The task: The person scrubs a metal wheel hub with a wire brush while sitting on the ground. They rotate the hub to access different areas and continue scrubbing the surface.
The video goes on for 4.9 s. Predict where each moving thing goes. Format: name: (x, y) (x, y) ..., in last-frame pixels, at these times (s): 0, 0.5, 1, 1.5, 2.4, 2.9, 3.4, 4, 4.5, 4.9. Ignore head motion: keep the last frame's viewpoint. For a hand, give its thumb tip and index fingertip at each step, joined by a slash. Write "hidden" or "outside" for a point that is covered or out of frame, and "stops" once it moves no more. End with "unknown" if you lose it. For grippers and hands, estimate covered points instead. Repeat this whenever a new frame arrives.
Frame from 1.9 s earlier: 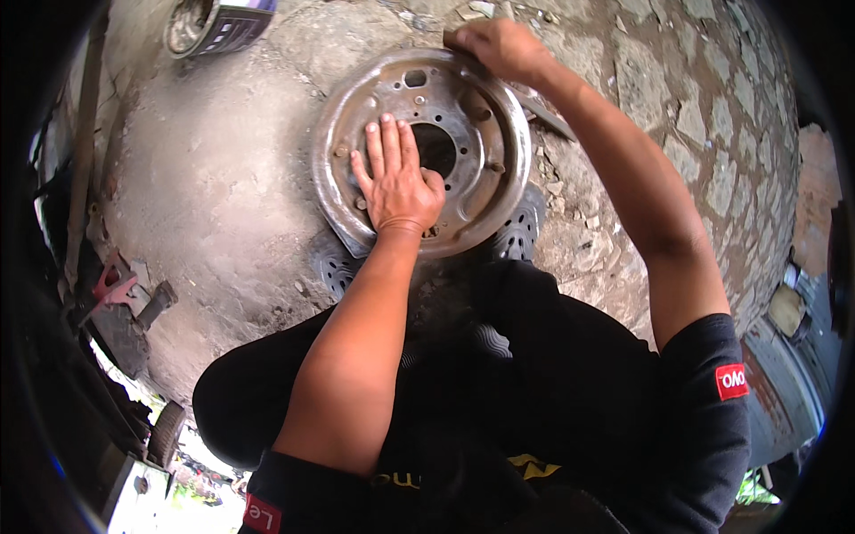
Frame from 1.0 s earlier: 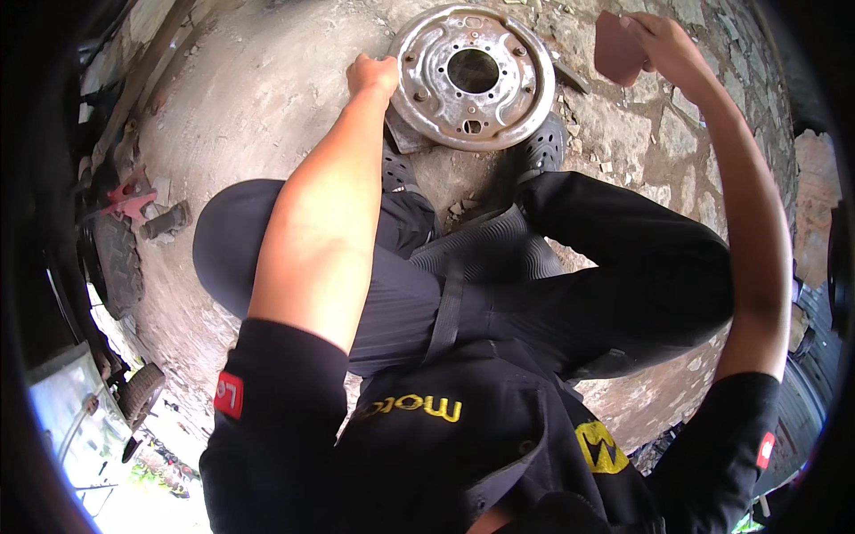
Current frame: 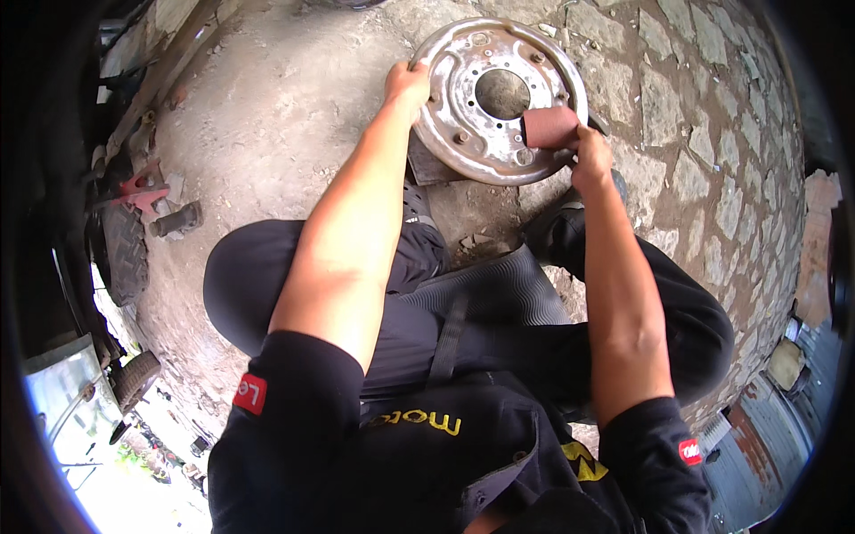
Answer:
round metal wheel hub plate: (500, 97) (480, 107) (484, 108) (488, 114) stops
reddish-brown sandpaper piece: (549, 128) (526, 80) (549, 133) (565, 124) (561, 126) (549, 151) (555, 156) (560, 144) stops
left hand: (422, 61)/(415, 69) (412, 129)/(410, 142) (427, 138)/(409, 150) (488, 144)/(437, 106) (488, 147)/(438, 102) (501, 157)/(436, 104) (503, 156)/(438, 103) unknown
right hand: (580, 124)/(573, 127) (554, 63)/(554, 68) (554, 144)/(556, 138) (559, 161)/(564, 122) (553, 158)/(559, 121) (537, 193)/(542, 156) (526, 172)/(547, 159) (556, 134)/(569, 141) (555, 141)/(564, 152) (552, 140)/(561, 152)

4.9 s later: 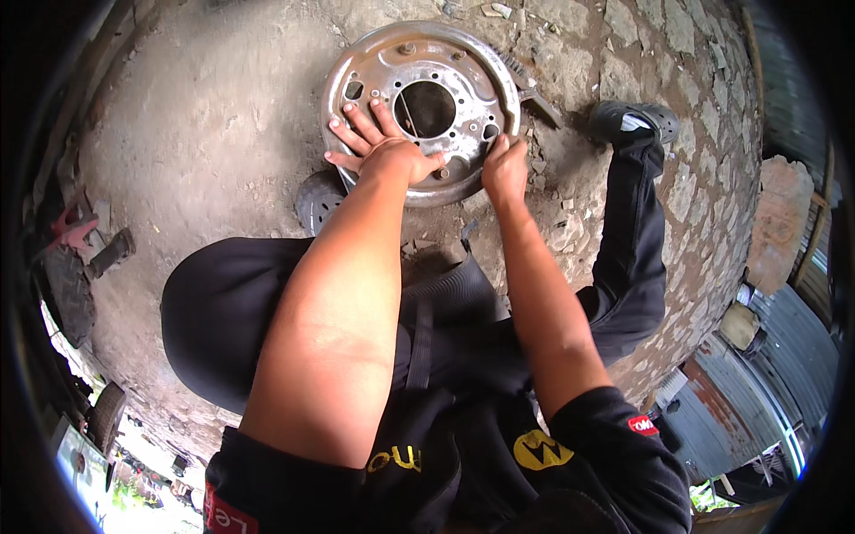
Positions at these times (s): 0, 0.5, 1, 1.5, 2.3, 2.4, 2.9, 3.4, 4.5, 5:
reddish-brown sandpaper piece: (509, 142) (511, 140) (511, 120) (513, 129) (512, 136) (513, 142) (511, 124) (513, 134) stops
right hand: (501, 134)/(509, 145) (502, 133)/(511, 145) (510, 110)/(518, 122) (506, 125)/(516, 133) (506, 130)/(513, 137) (505, 132)/(513, 141) (509, 114)/(517, 128) (505, 127)/(516, 134) stops

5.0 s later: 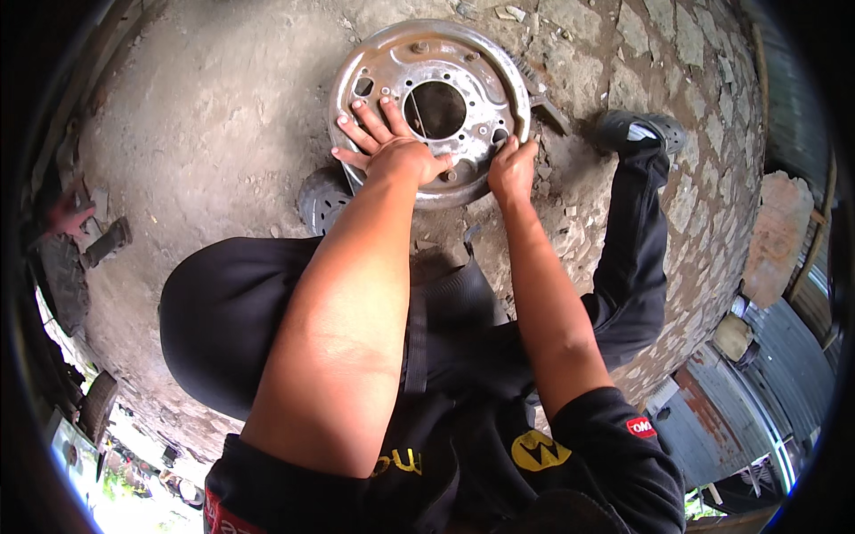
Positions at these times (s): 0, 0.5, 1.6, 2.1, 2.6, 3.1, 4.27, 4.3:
reddish-brown sandpaper piece: (518, 143) (516, 131) (516, 155) (511, 153) (524, 134) (504, 174) (507, 128) (510, 127)
right hand: (509, 135)/(520, 139) (515, 122)/(524, 127) (530, 186)/(504, 155) (533, 182)/(503, 148) (531, 169)/(510, 135) (524, 182)/(511, 145) (614, 174)/(659, 131) (616, 174)/(661, 133)

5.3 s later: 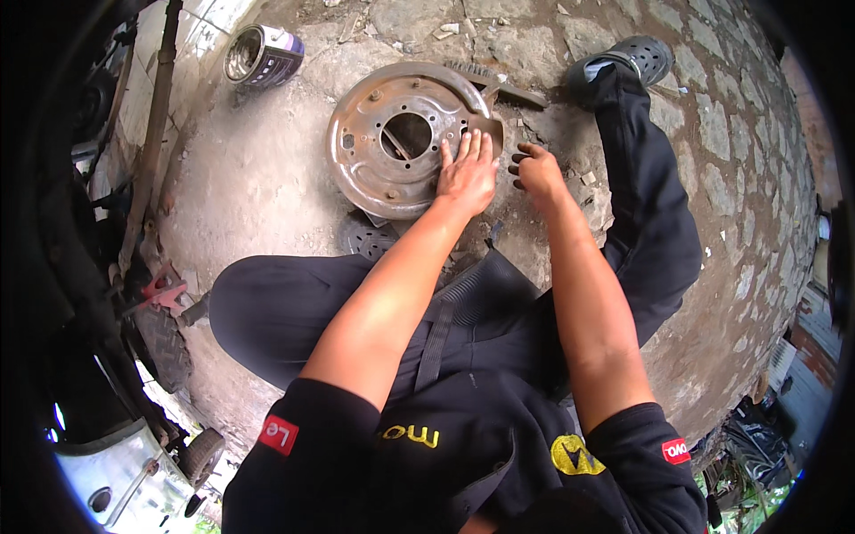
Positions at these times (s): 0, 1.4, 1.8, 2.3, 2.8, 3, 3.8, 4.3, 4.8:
reddish-brown sandpaper piece: (485, 133) (481, 129) (481, 136) (481, 128) (477, 122) (481, 129) (465, 134) (480, 127) (486, 130)
left hand: (494, 165)/(481, 137) (517, 176)/(475, 133) (517, 184)/(474, 142) (517, 177)/(475, 134) (517, 166)/(473, 127) (497, 169)/(477, 138) (466, 159)/(461, 153) (500, 154)/(482, 122) (495, 153)/(476, 118)
right hand: (520, 164)/(517, 145) (597, 51)/(617, 12) (550, 106)/(560, 76) (552, 106)/(561, 59) (554, 122)/(558, 70) (555, 119)/(561, 66) (558, 116)/(562, 66) (555, 119)/(557, 66) (552, 125)/(555, 65)

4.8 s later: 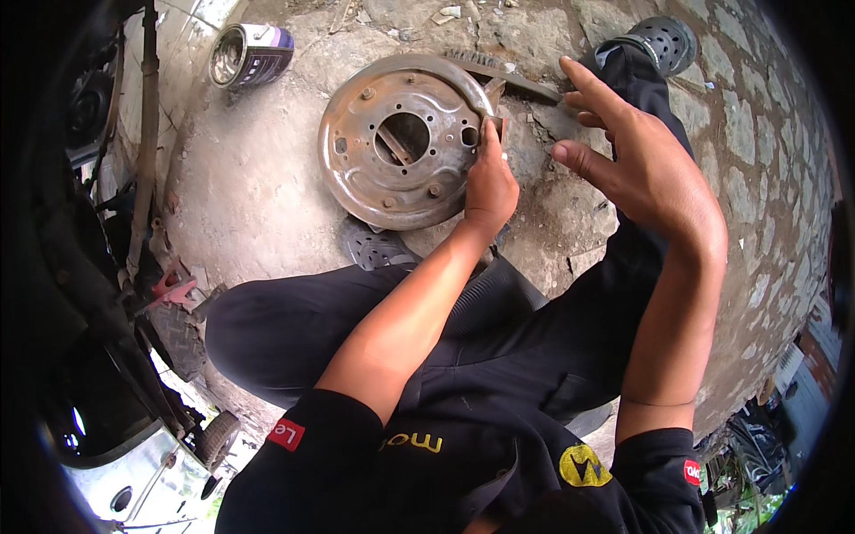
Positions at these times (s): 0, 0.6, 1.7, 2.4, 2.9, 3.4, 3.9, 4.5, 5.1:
reddish-brown sandpaper piece: (493, 128) (485, 107) (484, 119) (489, 129) (481, 110) (488, 129) (486, 115) stops
left hand: (503, 153)/(482, 114) (537, 146)/(487, 99) (531, 155)/(485, 114) (533, 162)/(487, 122) (529, 140)/(480, 104) (532, 170)/(486, 127) (532, 156)/(486, 115) stops
right hand: (564, 145)/(572, 67) (564, 161)/(575, 65) (574, 153)/(584, 71) (570, 156)/(578, 71) (561, 161)/(570, 60) (566, 161)/(575, 69) (565, 162)/(569, 73) (555, 167)/(562, 66) (554, 171)/(560, 71)

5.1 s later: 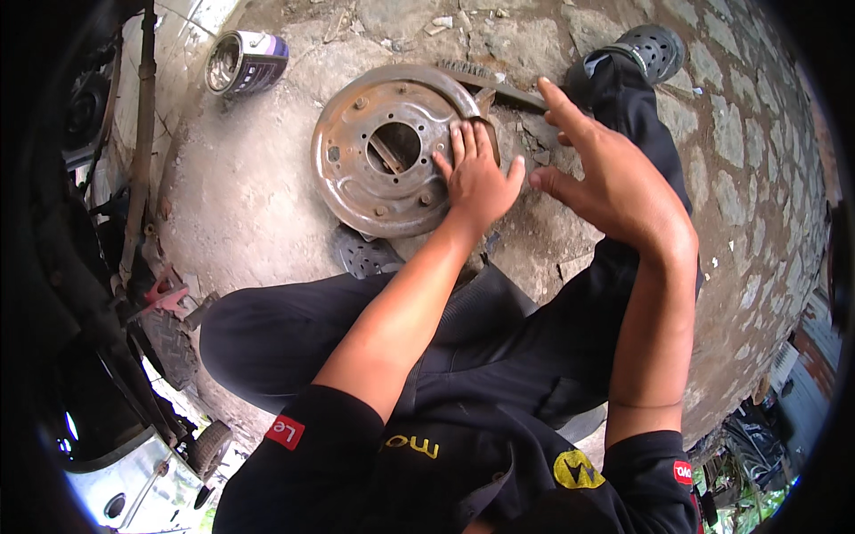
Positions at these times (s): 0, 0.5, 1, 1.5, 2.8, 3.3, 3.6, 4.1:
left hand: (519, 166)/(473, 129) (515, 154)/(467, 118) (514, 163)/(465, 129) (513, 156)/(463, 123) (501, 173)/(480, 141) (521, 163)/(482, 125) stops

